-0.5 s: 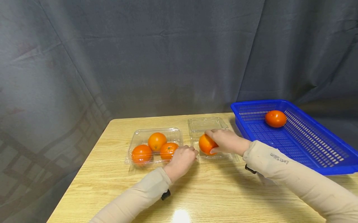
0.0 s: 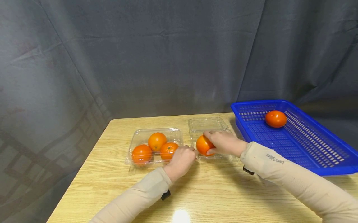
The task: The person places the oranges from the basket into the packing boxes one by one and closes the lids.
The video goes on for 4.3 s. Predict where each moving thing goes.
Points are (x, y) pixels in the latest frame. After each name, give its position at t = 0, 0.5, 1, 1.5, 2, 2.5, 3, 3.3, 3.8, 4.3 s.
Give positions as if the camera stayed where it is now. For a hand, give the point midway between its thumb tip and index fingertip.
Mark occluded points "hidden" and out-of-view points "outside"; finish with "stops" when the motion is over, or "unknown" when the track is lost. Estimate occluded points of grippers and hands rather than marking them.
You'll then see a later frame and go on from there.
right hand: (208, 148) (207, 149) (206, 150) (206, 148) (205, 148) (205, 148) (205, 147) (206, 146) (212, 141) (220, 134)

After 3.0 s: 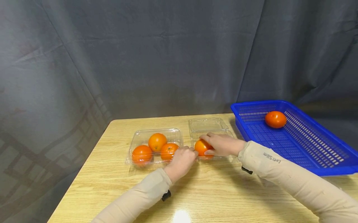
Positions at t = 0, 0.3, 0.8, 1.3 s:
right hand: (205, 148) (206, 146) (212, 141) (220, 134)

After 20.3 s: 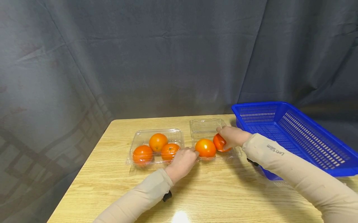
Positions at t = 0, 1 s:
right hand: (224, 144) (221, 135)

